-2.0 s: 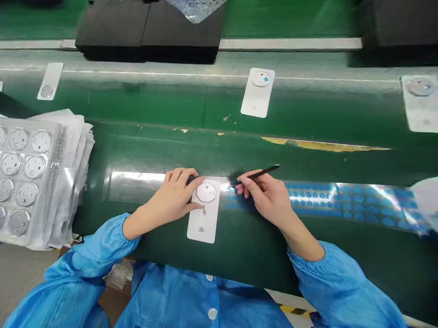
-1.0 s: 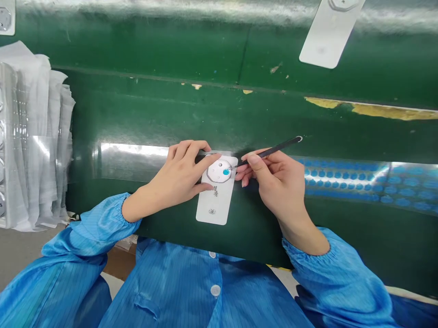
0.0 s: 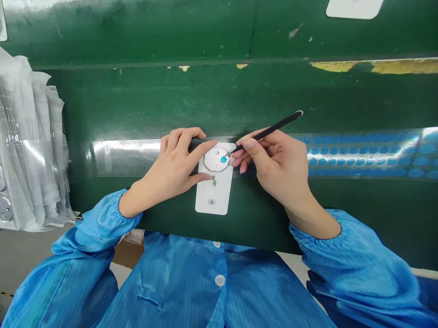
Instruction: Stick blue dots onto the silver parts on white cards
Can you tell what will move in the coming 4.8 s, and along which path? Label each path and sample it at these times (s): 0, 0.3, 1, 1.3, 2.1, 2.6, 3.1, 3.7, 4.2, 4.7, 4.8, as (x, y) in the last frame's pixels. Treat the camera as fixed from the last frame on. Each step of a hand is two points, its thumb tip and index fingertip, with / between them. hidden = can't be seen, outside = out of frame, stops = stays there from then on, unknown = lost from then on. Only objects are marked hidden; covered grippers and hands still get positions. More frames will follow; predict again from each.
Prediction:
black tweezers: (267, 132) (286, 132) (261, 150) (261, 147) (238, 165) (232, 169) (227, 169) (292, 60) (334, 112) (283, 140) (281, 142)
white card with silver disc: (215, 178) (216, 180) (244, 190) (238, 187) (208, 186) (195, 179) (161, 162) hidden hidden hidden hidden
white card with silver disc: (2, 20) (2, 20) (2, 20) (2, 20) (2, 20) (2, 20) (2, 20) outside outside (218, 205) (215, 199)
blue dot sticker: (224, 159) (222, 159) (234, 163) (235, 158) (212, 154) (184, 137) (153, 119) hidden hidden hidden hidden
left hand: (207, 174)/(216, 145) (207, 177)/(218, 136) (236, 182)/(217, 149) (235, 177)/(214, 137) (218, 155)/(201, 124) (204, 145)/(187, 117) (163, 120)/(139, 80) (39, 20)/(11, 13) outside (220, 159)/(229, 152) (218, 166)/(229, 150)
right hand: (242, 137)/(238, 146) (264, 132)/(253, 144) (228, 161)/(238, 171) (232, 164)/(232, 165) (213, 175)/(211, 168) (210, 179)/(207, 176) (205, 170)/(208, 177) (278, 44)/(260, 54) (315, 113)/(276, 123) (264, 148)/(250, 153) (263, 147)/(251, 155)

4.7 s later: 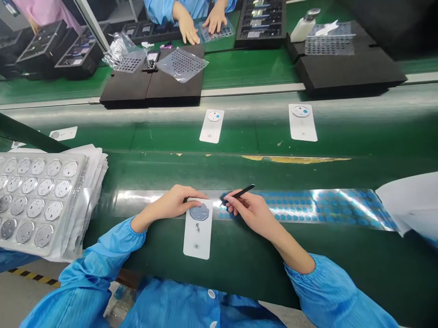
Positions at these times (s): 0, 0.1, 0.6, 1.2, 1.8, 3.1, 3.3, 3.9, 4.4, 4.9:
black tweezers: (238, 194) (237, 195) (226, 194) (226, 194) (226, 194) (221, 203) (219, 203) (209, 213) stops
white card with silver disc: (198, 228) (199, 227) (200, 225) (201, 223) (202, 223) (208, 224) (201, 210) (190, 213) stops
blue dot sticker: hidden hidden (206, 208) (205, 208) (206, 208) (201, 197) (200, 195) (196, 198) (192, 200) (192, 200)
left hand: (202, 203)/(209, 200) (203, 209)/(210, 199) (200, 224)/(205, 201) (201, 224)/(207, 201) (201, 224)/(206, 200) (212, 222)/(202, 200) (202, 205)/(196, 189) (196, 199)/(190, 198) (196, 200)/(186, 200) (195, 200)/(186, 199)
right hand: (226, 198)/(225, 202) (226, 198)/(225, 203) (214, 196)/(214, 203) (212, 196)/(214, 204) (213, 197)/(214, 204) (204, 209)/(215, 218) (204, 211)/(205, 212) (195, 217)/(197, 221) (195, 217)/(198, 223) (196, 216)/(202, 224)

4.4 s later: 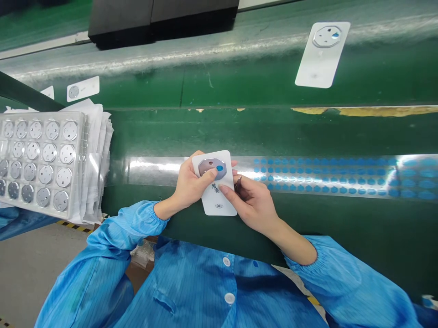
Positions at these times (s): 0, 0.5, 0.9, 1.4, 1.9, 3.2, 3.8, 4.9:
black tweezers: (239, 184) (237, 182) (232, 183) (279, 79) (294, 128) (338, 130) (281, 165) (263, 156)
white card with silver disc: (216, 183) (216, 183) (206, 173) (241, 56) (308, 60) stops
white card with silver disc: (83, 88) (83, 88) (83, 88) (83, 88) (83, 88) (140, 74) (236, 188) (226, 193)
blue dot sticker: (220, 168) (220, 168) (230, 109) (249, 6) (329, 51) stops
left hand: (226, 168)/(209, 168) (224, 167)/(209, 166) (207, 150)/(193, 153) (200, 143)/(202, 137) (158, 103)/(160, 92) (137, 68)/(122, 59) (225, 184)/(238, 159) (222, 187)/(233, 170)
right hand: (221, 187)/(223, 193) (222, 187)/(228, 195) (219, 185)/(228, 196) (256, 81)/(252, 106) (285, 130)/(274, 128) (328, 128)/(297, 136) (266, 171)/(258, 179) (245, 159)/(244, 168)

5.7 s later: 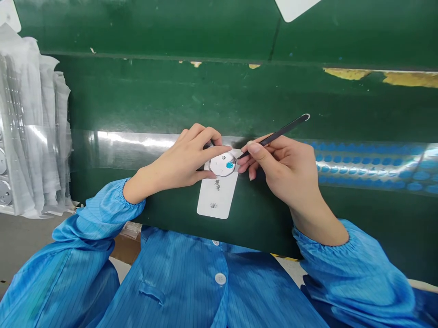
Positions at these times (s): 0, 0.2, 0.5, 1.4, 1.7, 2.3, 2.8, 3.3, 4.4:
black tweezers: (272, 138) (271, 137) (272, 136) (312, 143) (259, 153) (257, 155) (252, 161) (235, 172) (226, 169)
white card with silver disc: (218, 183) (218, 183) (219, 182) (222, 187) (234, 184) (233, 190) (216, 170) (204, 172) (182, 148)
blue dot sticker: (230, 165) (229, 166) (229, 165) (226, 161) (231, 155) (231, 162) (219, 138) hidden hidden
left hand: (214, 174)/(230, 152) (213, 174)/(230, 152) (213, 174)/(231, 152) (218, 179)/(224, 149) (233, 177)/(225, 142) (234, 182)/(229, 147) (222, 148)/(209, 123) (224, 151)/(209, 127) (185, 111)/(160, 68)
right hand: (246, 143)/(243, 153) (246, 143)/(242, 152) (245, 144)/(243, 153) (275, 151)/(263, 149) (232, 165)/(230, 166) (232, 166)/(233, 173) (226, 171)/(223, 169) (216, 177)/(221, 184) (212, 174)/(215, 183)

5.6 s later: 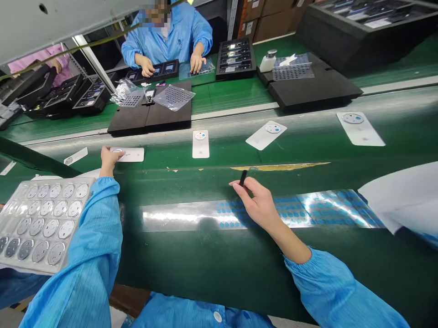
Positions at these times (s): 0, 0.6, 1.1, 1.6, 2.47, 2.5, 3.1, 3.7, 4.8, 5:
black tweezers: (243, 179) (231, 190) (228, 197) (221, 202) (221, 201) (221, 201) (220, 201) (221, 205) (214, 213) (213, 212)
white card with silver disc: (127, 155) (199, 228) (202, 235) (202, 234) (204, 234) (204, 234) (206, 234) (207, 236) (210, 231) (208, 231)
left hand: (129, 152)/(114, 145) (204, 219)/(210, 203) (200, 235)/(201, 210) (201, 235)/(202, 210) (200, 233)/(203, 210) (200, 233)/(203, 210) (201, 232)/(203, 209) (200, 232)/(203, 205) (203, 228)/(196, 211) (200, 224)/(196, 208)
right hand: (235, 185)/(230, 187) (222, 194)/(223, 199) (217, 199)/(219, 205) (209, 204)/(213, 210) (209, 205)/(213, 210) (209, 204)/(213, 210) (209, 205)/(212, 209) (209, 209)/(211, 212) (199, 216)/(214, 227) (199, 216)/(209, 226)

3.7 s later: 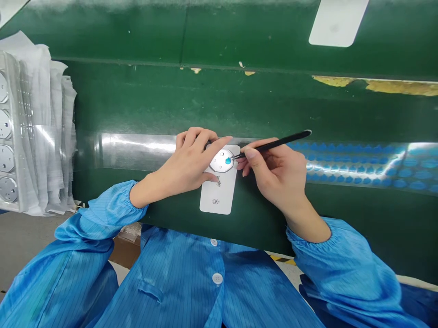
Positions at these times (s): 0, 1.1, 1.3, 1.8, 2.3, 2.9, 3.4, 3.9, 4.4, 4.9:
black tweezers: (272, 144) (261, 158) (260, 156) (238, 170) (235, 172) (235, 174) (232, 167) (281, 115) (327, 34) (335, 114)
white card with silver disc: (220, 179) (232, 177) (229, 176) (214, 168) (212, 169) (211, 169) (203, 155) (225, 115) (258, 25) (258, 25)
white card with silver disc: (10, 9) (10, 9) (10, 9) (10, 9) (10, 9) (10, 9) (10, 9) (10, 9) (10, 9) outside
blue dot sticker: (228, 160) hidden hidden (223, 151) (221, 153) hidden hidden hidden outside outside
left hand: (211, 175)/(228, 141) (235, 181)/(223, 152) (234, 177)/(226, 147) (223, 155)/(213, 140) (219, 157)/(207, 143) (221, 156)/(207, 143) (208, 132)/(195, 119) (196, 120)/(178, 89) (206, 140)/(201, 156) (80, 0)/outside
right hand: (246, 149)/(242, 153) (232, 162)/(245, 177) (233, 162)/(238, 174) (219, 171)/(220, 177) (218, 173)/(217, 176) (218, 174)/(215, 174) (219, 169)/(218, 173) (255, 122)/(253, 141) (309, 27)/(296, 44) (322, 113)/(308, 108)

